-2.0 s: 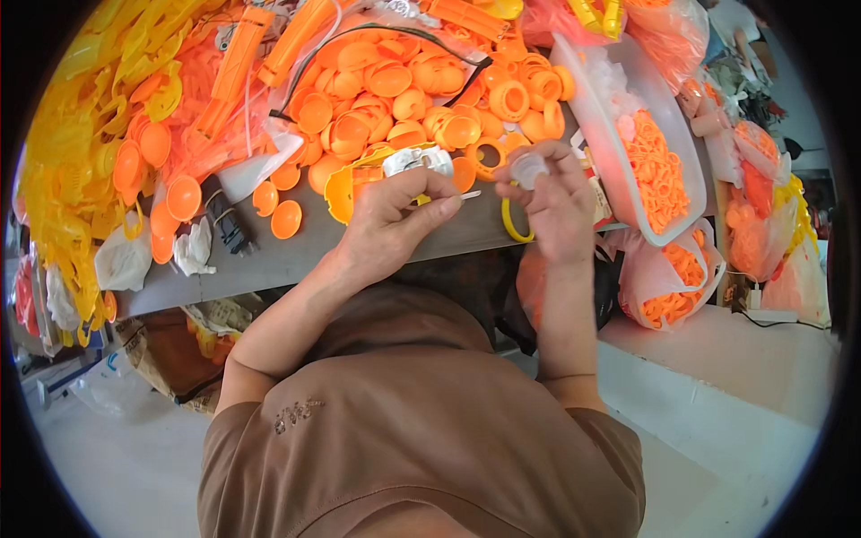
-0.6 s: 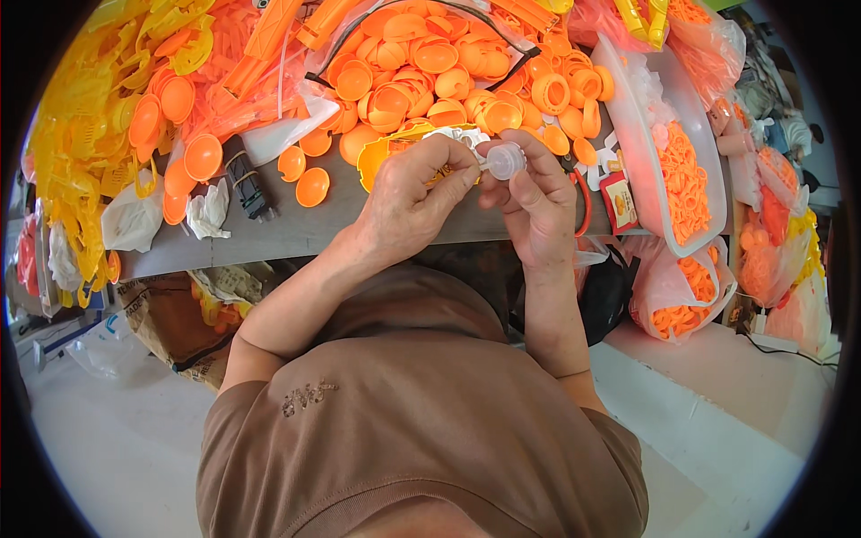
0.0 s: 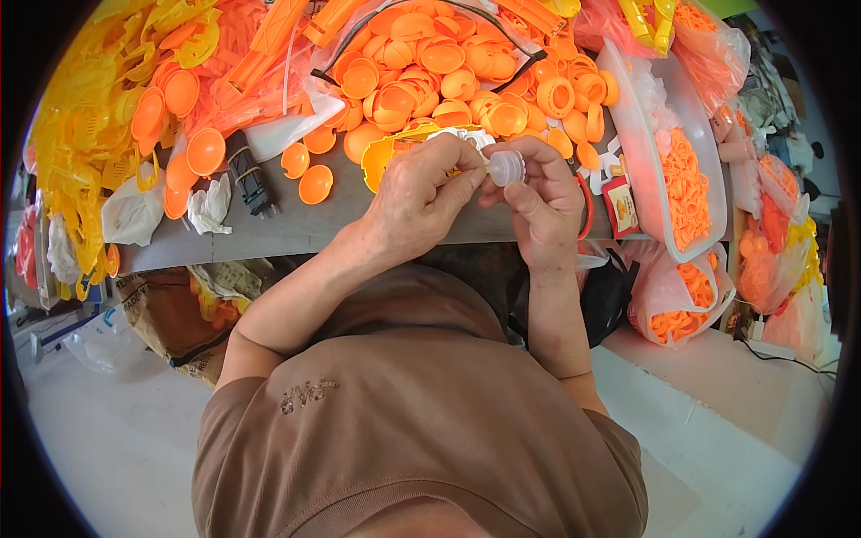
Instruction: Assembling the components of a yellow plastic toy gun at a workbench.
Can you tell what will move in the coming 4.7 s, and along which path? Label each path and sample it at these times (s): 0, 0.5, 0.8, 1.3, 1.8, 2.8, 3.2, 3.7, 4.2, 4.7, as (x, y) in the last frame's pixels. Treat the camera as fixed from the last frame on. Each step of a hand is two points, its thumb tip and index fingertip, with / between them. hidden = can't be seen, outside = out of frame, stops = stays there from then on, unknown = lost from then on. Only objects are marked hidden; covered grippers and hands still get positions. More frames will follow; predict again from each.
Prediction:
small translucent plastic cap: (506, 168) (489, 177) (480, 180) (469, 187) (482, 225) (468, 173) (469, 184) (469, 180) (464, 179) (464, 174)
thin translucent tube: (486, 165) hidden hidden hidden (467, 219) (495, 210) (501, 214) (500, 211) (493, 209) (492, 206)
yellow toy gun body with orange insert and white motor: (410, 148) (410, 148) (410, 148) (410, 148) (410, 148) (410, 148) (410, 148) (424, 183) stops
left hand: (479, 176)/(472, 175) (466, 177)/(467, 177) (466, 181)/(470, 177) (472, 218)/(473, 137) (474, 234)/(503, 184) (460, 190)/(474, 151) (462, 191)/(481, 173) (460, 186)/(478, 173) (456, 182)/(476, 165) (453, 178)/(473, 161)
right hand: (512, 184)/(507, 144) (480, 201)/(492, 159) (471, 200)/(487, 159) (503, 214)/(521, 154) (486, 225)/(483, 225) (488, 173)/(486, 178) (497, 189)/(491, 174) (486, 198)/(475, 180) (481, 209)/(474, 176) (475, 214)/(475, 174)

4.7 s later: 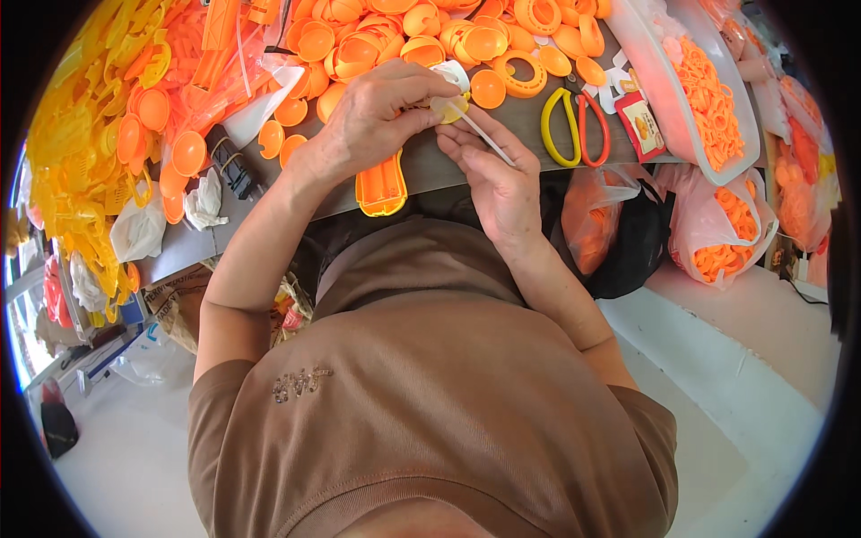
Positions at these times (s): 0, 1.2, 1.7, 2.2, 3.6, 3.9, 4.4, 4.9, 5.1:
small translucent plastic cap: (445, 108) (442, 103) (440, 102) (439, 99) (421, 94) (424, 97) (445, 130) (455, 114) (455, 114)
thin translucent tube: (486, 137) (481, 134) (480, 133) (479, 131) (469, 108) (471, 114) (479, 160) (478, 149) (478, 144)
yellow toy gun body with orange insert and white motor: (396, 128) (397, 131) (397, 132) (395, 131) (378, 129) (380, 130) (398, 127) (401, 118) (401, 118)
left hand: (435, 115)/(453, 91) (437, 109)/(453, 91) (436, 109)/(452, 88) (433, 105)/(451, 85) (414, 101)/(431, 75) (418, 103)/(435, 80) (405, 152)/(433, 127) (389, 190)/(381, 137) (386, 175)/(376, 126)
right hand: (469, 150)/(462, 106) (469, 153)/(458, 103) (468, 153)/(458, 102) (468, 154)/(457, 101) (448, 164)/(439, 100) (449, 164)/(438, 102) (499, 134)/(525, 90) (445, 130)/(473, 81) (455, 129)/(488, 73)

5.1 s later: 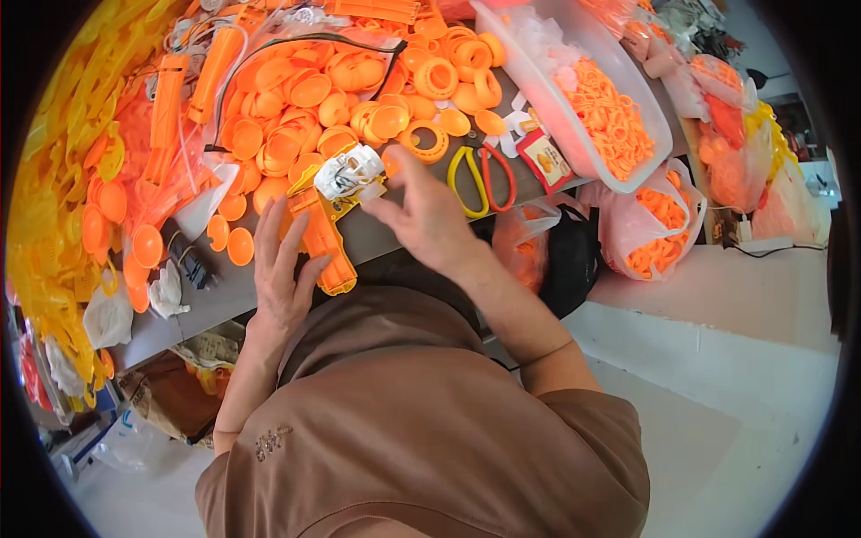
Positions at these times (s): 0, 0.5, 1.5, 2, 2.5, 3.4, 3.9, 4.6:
orange ring trigger: hidden hidden (357, 272) (354, 226) (348, 221) (347, 225) (339, 227) (339, 227)
black battery holder with rubber bands: (190, 260) (190, 260) (190, 260) (190, 260) (190, 260) (186, 254) (181, 268) (249, 160)
left hand: (321, 254)/(305, 213) (321, 250)/(302, 211) (359, 290)/(350, 266) (331, 259)/(309, 204) (339, 255)/(334, 208) (195, 250)/(159, 253) (176, 286)/(182, 266) (285, 169)/(277, 154)
right hand: (373, 205)/(394, 148) (613, 118)/(617, 106) (362, 273)/(365, 260) (373, 244)/(367, 229) (363, 236)/(364, 226) (369, 256)/(355, 227) (354, 301)/(334, 251) (350, 298)/(328, 256)

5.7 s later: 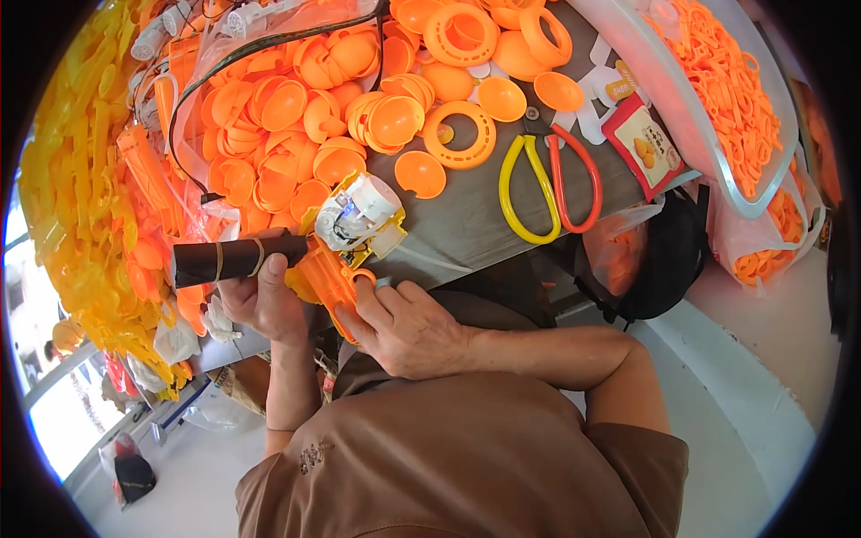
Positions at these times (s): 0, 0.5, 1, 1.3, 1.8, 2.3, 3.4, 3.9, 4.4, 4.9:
yellow toy gun body with orange insert and white motor: (336, 249) (336, 249) (336, 249) (336, 249) (336, 249) (336, 249) (336, 249) (336, 249) (336, 249) (336, 271)
black battery holder with rubber bands: (239, 258) (231, 259) (250, 303) (253, 291) (247, 301) stops
yellow toy gun shell half: hidden hidden hidden hidden hidden (81, 297) (126, 273) (190, 272) (315, 239) (334, 225)
left hand: (277, 257)/(253, 240) (265, 258)/(247, 243) (252, 316)/(241, 300) (255, 302)/(246, 305) (114, 295)/(104, 305) (90, 300)/(89, 302) (134, 304)/(106, 286) (215, 447)/(113, 335) (334, 283)/(281, 219) (349, 269)/(303, 204)
right hand: (365, 336)/(347, 303) (362, 337)/(341, 304) (381, 329)/(353, 288) (379, 323)/(355, 281) (371, 291)/(351, 271) (364, 307)/(344, 295) (283, 316)/(220, 314) (316, 344)/(289, 309) (440, 263)/(429, 255) (424, 225)/(422, 201)

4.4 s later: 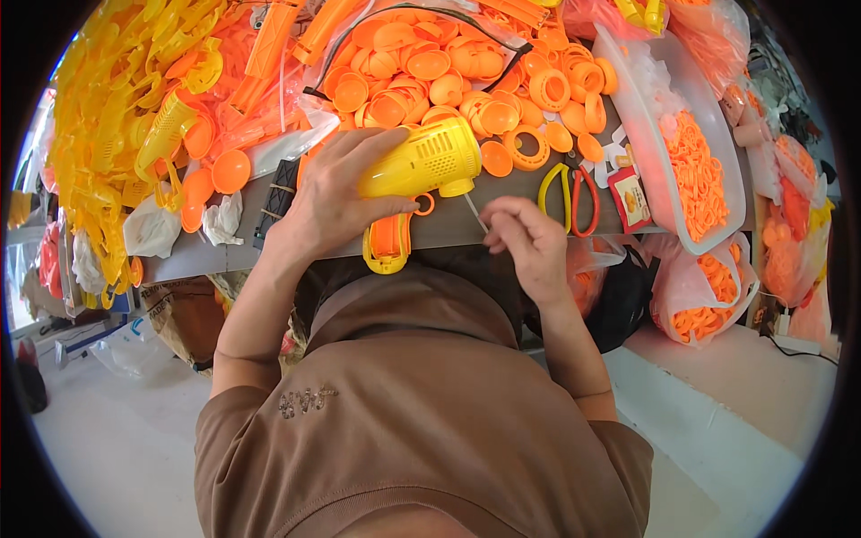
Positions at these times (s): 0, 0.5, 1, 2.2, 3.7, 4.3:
thin translucent tube: (475, 213) (470, 222) (470, 222) (450, 245) hidden hidden
yellow toy gun body with orange insert and white motor: (397, 202) (402, 201) (398, 205) (398, 220) (393, 282) (400, 251)
orange ring trigger: (422, 203) (422, 203) (422, 203) (416, 232) hidden hidden
yellow toy gun shell half: (417, 161) (425, 163) (421, 165) (408, 191) (377, 245) (391, 222)
left hand: (405, 206)/(402, 132) (415, 204)/(411, 136) (414, 205)/(404, 137) (393, 217)/(373, 165) (370, 284)/(385, 201) (379, 255)/(392, 177)
right hand: (491, 223)/(480, 217) (485, 194)/(484, 179) (479, 197)/(481, 180) (450, 216)/(471, 160) (436, 300)/(432, 165) (426, 294)/(423, 170)

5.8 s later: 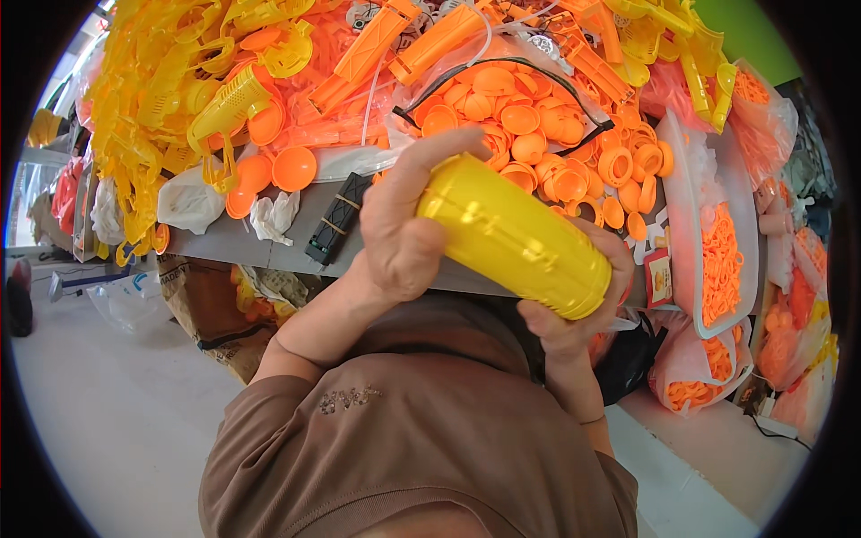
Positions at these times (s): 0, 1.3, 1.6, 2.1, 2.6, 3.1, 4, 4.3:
yellow toy gun body with orange insert and white motor: (514, 238) (538, 244) (538, 250) (521, 272) (518, 285) (522, 287) (503, 294) (504, 302)
yellow toy gun shell half: (509, 246) (527, 263) (529, 264) (516, 287) (512, 301) (517, 299) (507, 275) (509, 285)
left hand: (427, 231)/(471, 147) (500, 302)/(480, 179) (483, 289)/(489, 178) (462, 300)/(465, 206) (477, 329)/(475, 209) (511, 317)/(499, 229) (463, 297)/(473, 237) (469, 299)/(510, 245)
right hand: (504, 315)/(595, 240) (555, 328)/(626, 250) (553, 328)/(617, 246) (523, 338)/(587, 261) (527, 355)/(590, 275) (541, 344)/(586, 257) (506, 326)/(564, 273) (498, 326)/(547, 278)

